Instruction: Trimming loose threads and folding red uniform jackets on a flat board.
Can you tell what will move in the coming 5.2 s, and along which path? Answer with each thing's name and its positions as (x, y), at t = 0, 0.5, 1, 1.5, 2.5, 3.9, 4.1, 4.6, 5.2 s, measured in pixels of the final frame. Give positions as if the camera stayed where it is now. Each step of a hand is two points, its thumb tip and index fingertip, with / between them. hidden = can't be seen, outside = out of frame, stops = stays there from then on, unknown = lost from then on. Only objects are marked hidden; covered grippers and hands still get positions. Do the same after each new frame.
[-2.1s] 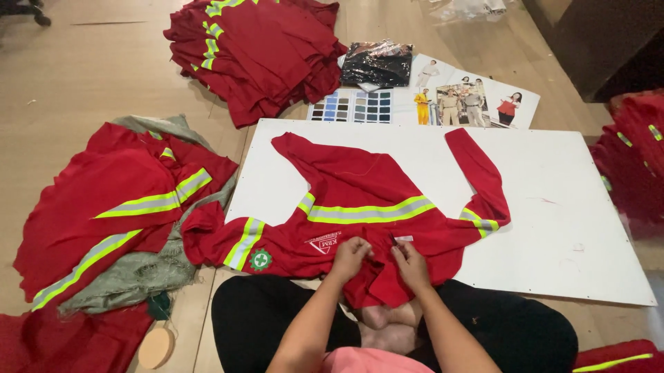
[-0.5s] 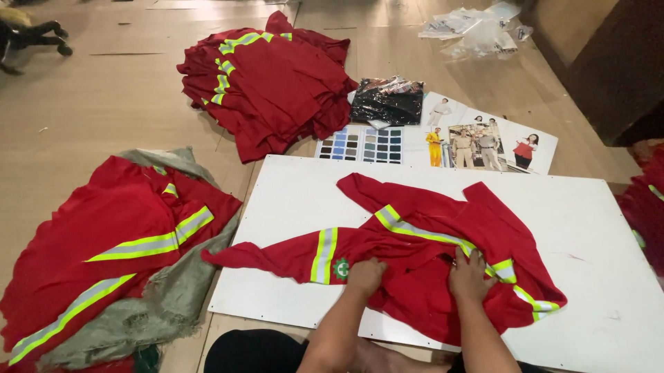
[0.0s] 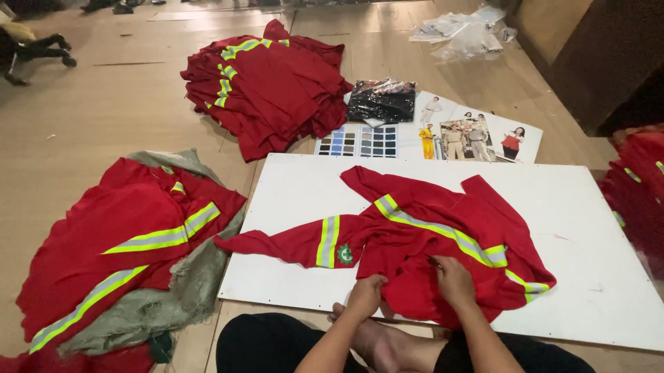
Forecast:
small black thread snips: (436, 263) (408, 306) (398, 339) (418, 283) (416, 282) (415, 293) (416, 290) (416, 289) (423, 285)
left hand: (378, 284)/(386, 282) (393, 300)/(396, 299) (408, 300)/(408, 299) (391, 292)/(391, 291) (394, 296)/(395, 294) (392, 298)/(393, 298) (393, 299)/(395, 300) (395, 302)/(396, 303) (379, 294)/(381, 296)
right hand: (437, 269)/(434, 257) (414, 310)/(405, 298) (405, 332)/(401, 328) (422, 296)/(426, 281) (418, 294)/(422, 282) (420, 304)/(421, 291) (419, 301)/(421, 289) (419, 300)/(423, 288) (426, 297)/(429, 287)

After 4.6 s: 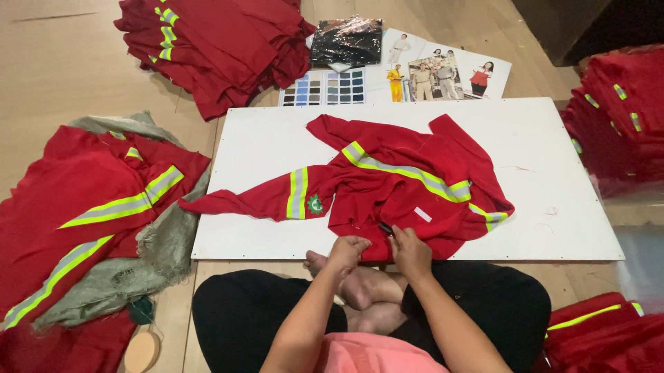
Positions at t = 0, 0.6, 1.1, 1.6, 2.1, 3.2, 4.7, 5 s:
red jacket with reflective stripes: (404, 191) (403, 190) (401, 190) (396, 189) (400, 188) (398, 187) (395, 204) (395, 204)
small black thread snips: (387, 229) (394, 225) (387, 248) (379, 247) (380, 243) (395, 222) (358, 243) (366, 236)
left hand: (367, 242)/(368, 243) (351, 237)/(354, 239) (321, 225)/(318, 225) (370, 215)/(371, 208) (360, 199)/(355, 198) (360, 199)/(363, 203) (345, 242)/(348, 242) (337, 239)/(341, 239)
right hand: (390, 239)/(393, 227) (396, 235)/(400, 226) (383, 254)/(388, 244) (384, 262)/(385, 257) (383, 259)/(385, 255) (386, 227)/(392, 210) (362, 249)/(363, 240) (368, 243)/(369, 237)

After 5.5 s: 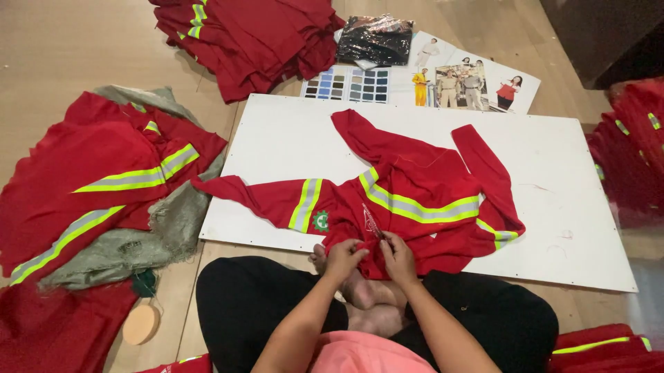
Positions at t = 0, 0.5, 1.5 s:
small black thread snips: (380, 235) (396, 239) (427, 226)
left hand: (368, 253)/(364, 242) (348, 237)/(349, 237) (378, 239)/(381, 253)
right hand: (380, 244)/(381, 232) (387, 243)/(390, 238) (405, 235)/(411, 228)

